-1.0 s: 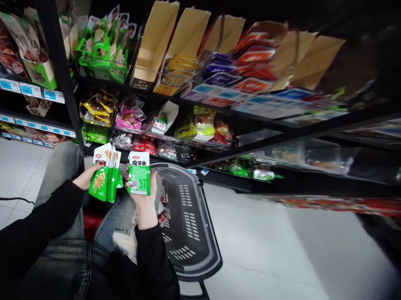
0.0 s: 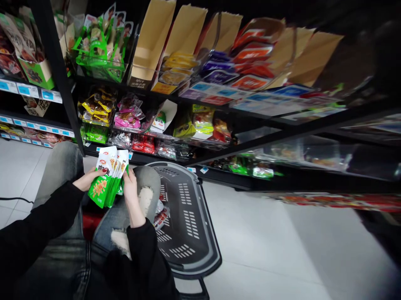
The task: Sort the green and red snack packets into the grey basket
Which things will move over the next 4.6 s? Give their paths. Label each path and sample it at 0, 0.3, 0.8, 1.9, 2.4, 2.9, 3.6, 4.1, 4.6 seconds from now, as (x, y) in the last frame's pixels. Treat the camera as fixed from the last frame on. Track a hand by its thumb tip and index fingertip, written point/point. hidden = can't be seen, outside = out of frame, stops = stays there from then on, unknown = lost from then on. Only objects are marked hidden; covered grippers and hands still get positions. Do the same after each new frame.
stack of green and white snack packets: (107, 177) (107, 179) (103, 176) (103, 177) (106, 181) (108, 181) (106, 177) (101, 170) (103, 176)
green and white snack packet: hidden hidden hidden (143, 177) (134, 175) (126, 173) hidden hidden hidden
green and white snack packet: hidden hidden hidden hidden hidden hidden hidden (111, 176) (143, 180)
right hand: (123, 170)/(118, 169) (122, 169)/(115, 171) (100, 178)/(116, 166) (140, 172)/(136, 161) unknown

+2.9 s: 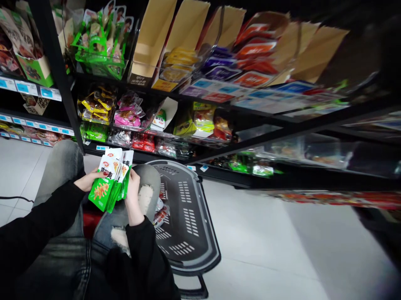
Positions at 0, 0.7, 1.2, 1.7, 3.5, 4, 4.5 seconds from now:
stack of green and white snack packets: (108, 179) (106, 175) (101, 169) (103, 174) (108, 181) (106, 176) (103, 173)
green and white snack packet: hidden hidden (111, 174) (143, 178) hidden hidden hidden
left hand: (108, 175)/(112, 169) (108, 169)/(110, 166) (107, 164)/(109, 165) (105, 165)/(108, 163) (111, 176)/(111, 172) (109, 166)/(111, 166) (106, 162)/(108, 162)
right hand: (128, 168)/(122, 172) (121, 171)/(126, 163) (113, 172)/(124, 161) (141, 169)/(133, 160) unknown

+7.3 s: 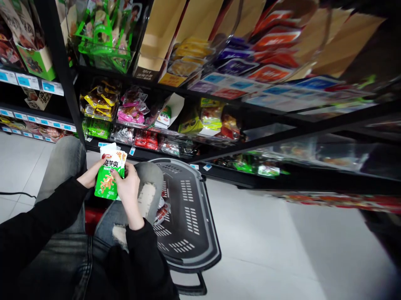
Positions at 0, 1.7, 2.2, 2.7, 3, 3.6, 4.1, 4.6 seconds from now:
stack of green and white snack packets: (107, 169) (110, 179) (112, 178) (110, 175) (109, 172) (106, 164) (106, 167) (108, 169)
green and white snack packet: (111, 174) (132, 172) (130, 172) hidden hidden hidden hidden hidden
green and white snack packet: hidden hidden hidden hidden hidden (118, 172) (117, 173) (136, 175)
left hand: (108, 158)/(115, 161) (110, 171)/(110, 170) (113, 170)/(111, 169) (112, 164)/(113, 165) (113, 163)/(113, 164) (113, 162)/(114, 161) (111, 160)/(115, 161) (107, 158)/(110, 158)
right hand: (114, 169)/(120, 164) (117, 189)/(110, 191) (132, 164)/(127, 162) (125, 163)/(118, 164) (108, 170)/(125, 157) (117, 168)/(132, 160) (119, 167)/(131, 157) (139, 168)/(139, 164)

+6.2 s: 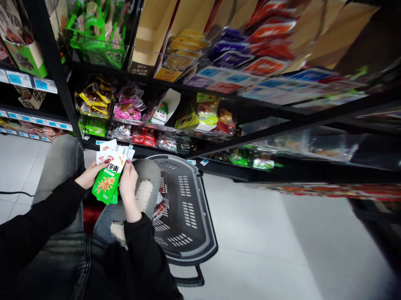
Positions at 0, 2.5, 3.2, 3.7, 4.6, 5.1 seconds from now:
stack of green and white snack packets: (108, 173) (107, 175) (106, 173) (105, 171) (106, 164) (104, 162)
green and white snack packet: hidden hidden hidden (106, 173) (156, 176) (150, 173)
left hand: (110, 162)/(112, 160) (108, 160)/(114, 161) (106, 158)/(113, 159) (104, 154)/(111, 155) (105, 157)/(103, 141) (103, 160)/(106, 158)
right hand: (126, 160)/(120, 161) (132, 156)/(124, 157) (126, 161)/(122, 159) (105, 170)/(114, 160) (149, 165)/(151, 165) (145, 161)/(139, 164)

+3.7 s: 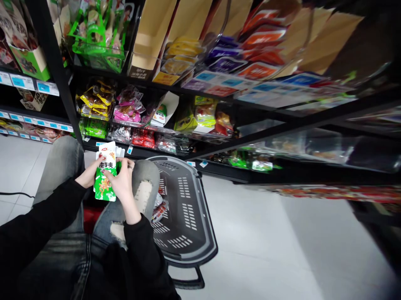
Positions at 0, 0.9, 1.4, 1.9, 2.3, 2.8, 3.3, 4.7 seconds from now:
stack of green and white snack packets: (105, 172) (106, 164) (104, 163) (107, 169) (106, 168) (106, 168) (100, 170) (102, 166)
green and white snack packet: (106, 173) (155, 177) (150, 173) hidden hidden hidden hidden hidden
green and white snack packet: hidden (104, 159) (100, 157) (104, 163) (106, 163) (107, 162) (111, 160) (137, 162)
left hand: (104, 155)/(112, 156) (106, 158)/(104, 142) (103, 161)/(106, 159) (108, 167)/(113, 162) (111, 168)/(111, 162) (104, 157)/(110, 156) (106, 158)/(108, 155) (104, 155)/(108, 157)
right hand: (106, 171)/(114, 161) (149, 166)/(150, 166) (144, 162)/(138, 165) unknown

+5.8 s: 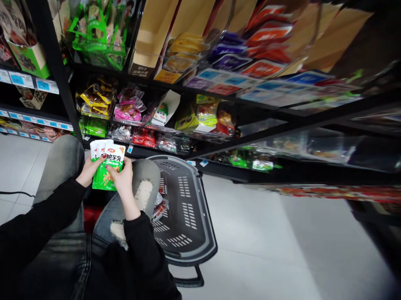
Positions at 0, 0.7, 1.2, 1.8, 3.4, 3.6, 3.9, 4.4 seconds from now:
green and white snack packet: (112, 167) (132, 166) (124, 162) hidden hidden hidden hidden hidden
green and white snack packet: hidden hidden hidden (105, 171) (133, 171) (128, 169) (139, 165) (122, 166)
left hand: (106, 155)/(105, 152) (105, 156)/(108, 157) (106, 158)/(110, 159) (107, 158)/(108, 157) (105, 155)/(106, 156) (104, 155)/(107, 157) (102, 155)/(109, 157) (105, 157)/(113, 159)
right hand: (107, 166)/(119, 158) (134, 162)/(140, 161) (124, 160)/(124, 158) (112, 164)/(118, 169) (132, 164)/(127, 162) (130, 165)/(131, 163) (145, 162)/(146, 165) (125, 161)/(123, 163)

